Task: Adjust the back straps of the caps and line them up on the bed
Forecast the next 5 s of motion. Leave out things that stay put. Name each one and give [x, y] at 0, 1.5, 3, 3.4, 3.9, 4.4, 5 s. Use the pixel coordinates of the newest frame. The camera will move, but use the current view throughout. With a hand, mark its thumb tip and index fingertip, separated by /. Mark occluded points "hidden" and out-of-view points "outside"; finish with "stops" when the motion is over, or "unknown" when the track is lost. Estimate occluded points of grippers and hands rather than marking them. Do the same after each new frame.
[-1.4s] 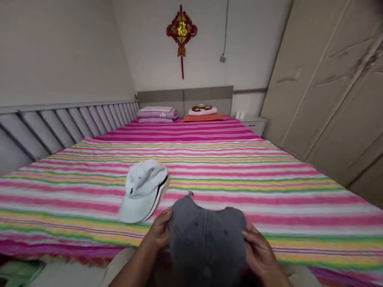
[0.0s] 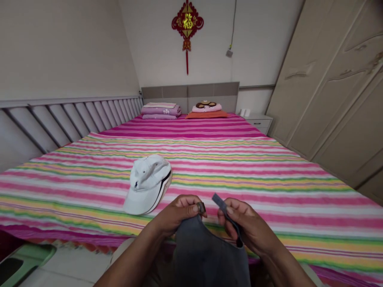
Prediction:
gray baseball cap: [209, 257] [207, 261] [202, 262] [203, 260] [202, 256] [200, 260] [201, 263]
left hand: [200, 208]/[204, 215] [202, 212]/[200, 210] [200, 216]/[197, 216] [198, 212]/[195, 217] [201, 217]/[201, 214] [202, 225]/[202, 222] [206, 224]/[202, 225]
right hand: [225, 207]/[222, 216] [209, 216]/[209, 221] [204, 224]/[200, 214] [205, 224]/[202, 219] [207, 218]/[209, 218] [209, 213]/[209, 216] [209, 209]/[210, 214]

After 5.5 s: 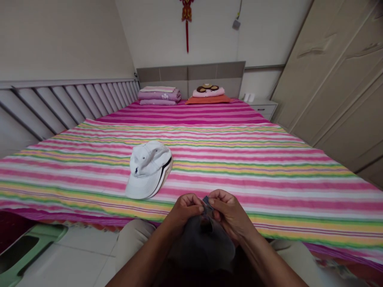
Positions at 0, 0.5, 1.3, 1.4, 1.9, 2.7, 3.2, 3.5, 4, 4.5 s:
gray baseball cap: [203, 246] [206, 246] [205, 244] [204, 244] [202, 248] [201, 248] [198, 246] [198, 247] [197, 251] [197, 254]
left hand: [206, 208]/[200, 208] [205, 211]/[202, 210] [206, 212]/[203, 212] [203, 210]/[201, 209] [200, 210]/[197, 209] [196, 208]/[191, 210] [187, 210]/[185, 210] [187, 207]/[187, 212] [198, 219]/[195, 215] [196, 221]/[191, 217]
right hand: [208, 199]/[211, 200] [208, 203]/[210, 203] [208, 201]/[209, 201] [209, 204]/[208, 199] [199, 213]/[199, 208] [202, 213]/[203, 209] [202, 216]/[202, 211] [202, 217]/[201, 213] [202, 219]/[200, 213] [199, 222]/[198, 218]

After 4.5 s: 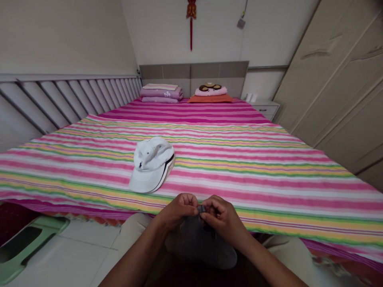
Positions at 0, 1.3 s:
gray baseball cap: [200, 243] [206, 238]
left hand: [200, 213]/[195, 210] [197, 201]/[195, 200]
right hand: [202, 215]/[201, 211] [214, 206]/[213, 210]

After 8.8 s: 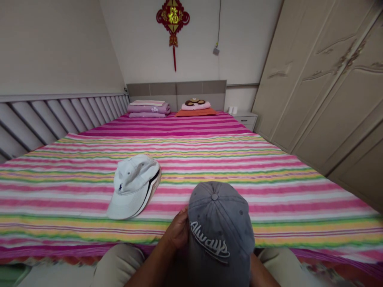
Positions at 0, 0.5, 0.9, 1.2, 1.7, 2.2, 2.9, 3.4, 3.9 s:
gray baseball cap: [219, 231] [218, 230] [229, 231] [235, 233] [237, 220] [256, 216] [274, 187] [271, 183] [269, 183]
left hand: [198, 211]/[201, 205] [191, 203]/[196, 199] [192, 202]/[207, 200] [203, 202]/[219, 204] [207, 203]/[223, 210] [229, 196]/[248, 199] [249, 179]/[251, 179] [246, 173]/[241, 167] [248, 184]/[243, 178]

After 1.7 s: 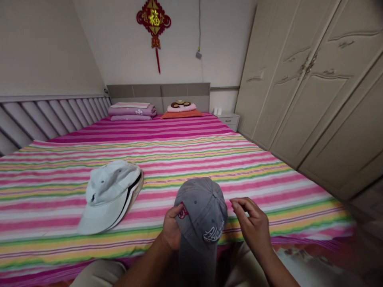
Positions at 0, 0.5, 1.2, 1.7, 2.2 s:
gray baseball cap: [201, 221] [222, 214] [247, 183] [246, 180] [244, 180]
left hand: [185, 206]/[199, 211] [205, 196]/[223, 197] [229, 177]/[231, 177] [226, 172]/[222, 167] [228, 182]/[223, 176]
right hand: [231, 203]/[229, 201] [234, 192]/[235, 192] [243, 160]/[244, 160] [247, 160]/[247, 159] [266, 195]/[270, 198]

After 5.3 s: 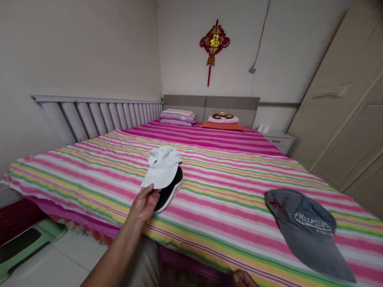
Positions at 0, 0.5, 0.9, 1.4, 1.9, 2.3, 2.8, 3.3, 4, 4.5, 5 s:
white baseball cap: [162, 166] [221, 198] [234, 235] [233, 257] [242, 271] [236, 281] outside outside outside outside outside
left hand: [155, 186]/[153, 183] [204, 242]/[205, 230] [203, 236]/[220, 242] [196, 227]/[211, 229] [200, 233]/[221, 246] [206, 244]/[219, 237] [214, 242]/[215, 235] [223, 249]/[224, 238] [239, 263]/[237, 232] [238, 265]/[232, 248] [229, 256]/[229, 245]

